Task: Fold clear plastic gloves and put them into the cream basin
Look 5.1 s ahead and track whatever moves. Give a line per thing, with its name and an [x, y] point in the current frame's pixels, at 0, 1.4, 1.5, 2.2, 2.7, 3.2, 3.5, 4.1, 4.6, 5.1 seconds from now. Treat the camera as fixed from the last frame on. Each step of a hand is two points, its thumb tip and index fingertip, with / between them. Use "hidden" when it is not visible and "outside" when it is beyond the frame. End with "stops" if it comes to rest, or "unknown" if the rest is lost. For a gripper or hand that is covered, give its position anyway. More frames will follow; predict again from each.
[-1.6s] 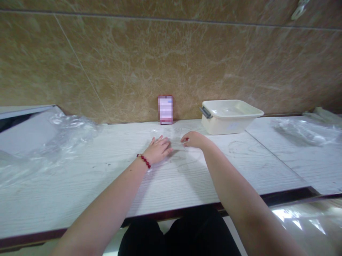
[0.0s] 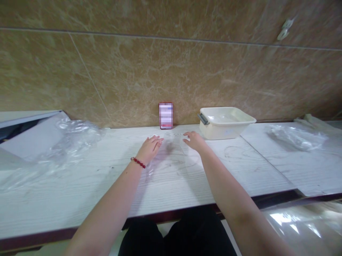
clear plastic glove: [171, 153] [171, 153] [171, 153] [170, 173] [166, 168] stops
left hand: [161, 142]/[164, 139] [161, 195]/[165, 194] [161, 204]/[167, 201] [154, 199]/[161, 196] [153, 161]/[153, 165] [153, 158]/[152, 158] [153, 157]/[152, 157] [139, 168]/[140, 161] [148, 167]/[146, 158] [149, 167]/[152, 159]
right hand: [184, 139]/[184, 135] [193, 192]/[186, 167] [193, 191]/[185, 168] [192, 190]/[178, 184] [180, 159]/[180, 165] [179, 158]/[181, 158] [179, 157]/[179, 157] [177, 158]/[179, 158] [176, 157]/[179, 157] [175, 159]/[178, 154]

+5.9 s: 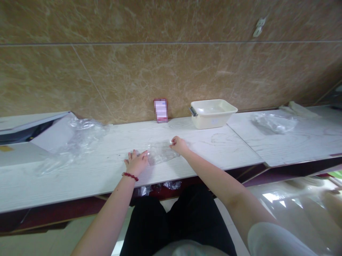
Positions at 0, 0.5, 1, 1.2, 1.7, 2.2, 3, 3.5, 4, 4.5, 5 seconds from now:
left hand: [146, 156]/[146, 152] [153, 157]/[148, 150] [153, 151]/[152, 146] [161, 148]/[161, 142] [164, 155]/[159, 146] [162, 154]/[157, 145] [168, 156]/[163, 147] [166, 157]/[158, 147] [146, 159]/[144, 154] [171, 163]/[169, 153] [171, 162]/[169, 153]
right hand: [170, 146]/[172, 143] [171, 147]/[173, 142] [171, 141]/[171, 138] [164, 146]/[162, 143] [168, 151]/[167, 144] [179, 151]/[178, 145] [179, 148]/[179, 147] [172, 151]/[172, 143] [181, 159]/[178, 157] [178, 157]/[178, 157] [179, 157]/[180, 157]

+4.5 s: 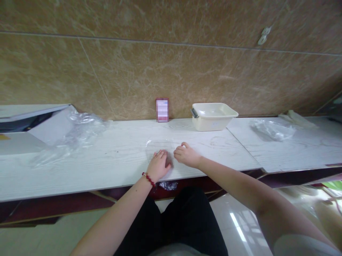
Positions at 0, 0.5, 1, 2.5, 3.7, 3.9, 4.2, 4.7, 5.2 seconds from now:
clear plastic glove: [162, 149] [162, 149] [167, 149] [162, 132] [165, 134] [166, 133] [164, 129] stops
left hand: [169, 163]/[168, 152] [169, 162]/[168, 153] [166, 151]/[168, 153] [156, 134]/[158, 130] [158, 135]/[160, 134] [159, 135]/[160, 132] [158, 133]/[157, 129] stops
right hand: [177, 157]/[177, 158] [178, 157]/[179, 158] [179, 145]/[177, 143] [169, 136]/[167, 134] [174, 133]/[173, 134] [172, 131]/[172, 129] [167, 137]/[168, 132] [172, 134]/[170, 134] [169, 133]/[172, 131]

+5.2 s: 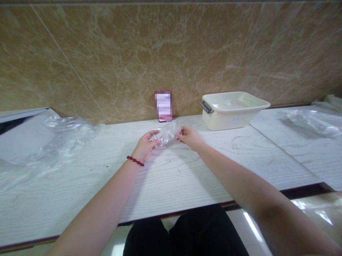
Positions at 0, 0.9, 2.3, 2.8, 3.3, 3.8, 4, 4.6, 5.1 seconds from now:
clear plastic glove: [167, 134] [169, 137] [169, 140] [170, 138] [171, 147] [169, 139] [168, 139] [169, 144] [165, 138]
left hand: [162, 140]/[159, 132] [160, 144]/[162, 132] [159, 147]/[161, 134] [162, 145]/[161, 130] [163, 151]/[169, 144] [162, 147]/[164, 138] [164, 152]/[166, 137] [167, 156]/[171, 142] [167, 149]/[166, 136]
right hand: [175, 136]/[179, 133] [176, 137]/[175, 134] [180, 131]/[181, 132] [179, 130]/[180, 125] [177, 131]/[178, 129] [177, 136]/[178, 125] [177, 136]/[178, 125] [178, 130]/[178, 124] [174, 133]/[176, 131]

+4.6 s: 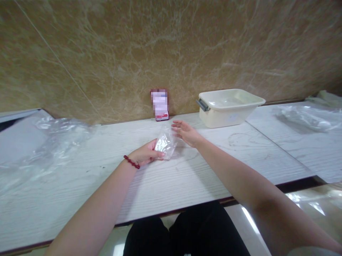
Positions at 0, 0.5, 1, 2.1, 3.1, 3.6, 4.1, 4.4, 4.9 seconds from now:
clear plastic glove: [166, 143] [162, 137] [163, 140] [165, 144] [165, 143] [167, 140] [167, 137] [169, 136] [182, 116]
left hand: [165, 155]/[168, 141] [164, 148]/[163, 134] [166, 142]/[167, 139] [169, 143]/[171, 139] [167, 142]/[166, 134] [163, 139]/[154, 125] [166, 149]/[162, 128] [166, 150]/[159, 125] [163, 145]/[154, 123]
right hand: [175, 128]/[174, 123] [171, 131]/[173, 129] [170, 133]/[173, 132] [170, 134]/[168, 131] [168, 134]/[166, 135] [170, 132]/[170, 134] [172, 131]/[173, 133] [174, 130]/[175, 131] [190, 111]/[190, 112]

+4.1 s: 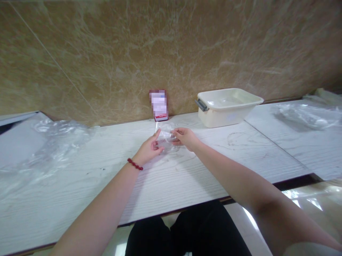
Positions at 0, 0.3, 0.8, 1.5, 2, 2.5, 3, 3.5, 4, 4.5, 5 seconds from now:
clear plastic glove: [167, 138] [168, 136] [180, 115] [223, 93] [219, 98] [215, 102] [214, 101] [214, 103] [212, 103] [213, 101] [213, 101]
left hand: [165, 150]/[161, 129] [165, 151]/[158, 126] [162, 146]/[153, 124] [162, 144]/[153, 125] [161, 143]/[154, 126] [161, 143]/[154, 126] [162, 144]/[155, 127] [162, 144]/[156, 128] [162, 143]/[157, 128] [161, 143]/[159, 130] [162, 144]/[161, 132]
right hand: [171, 132]/[172, 134] [173, 130]/[174, 131] [189, 111]/[188, 112] [229, 90]/[230, 91] unknown

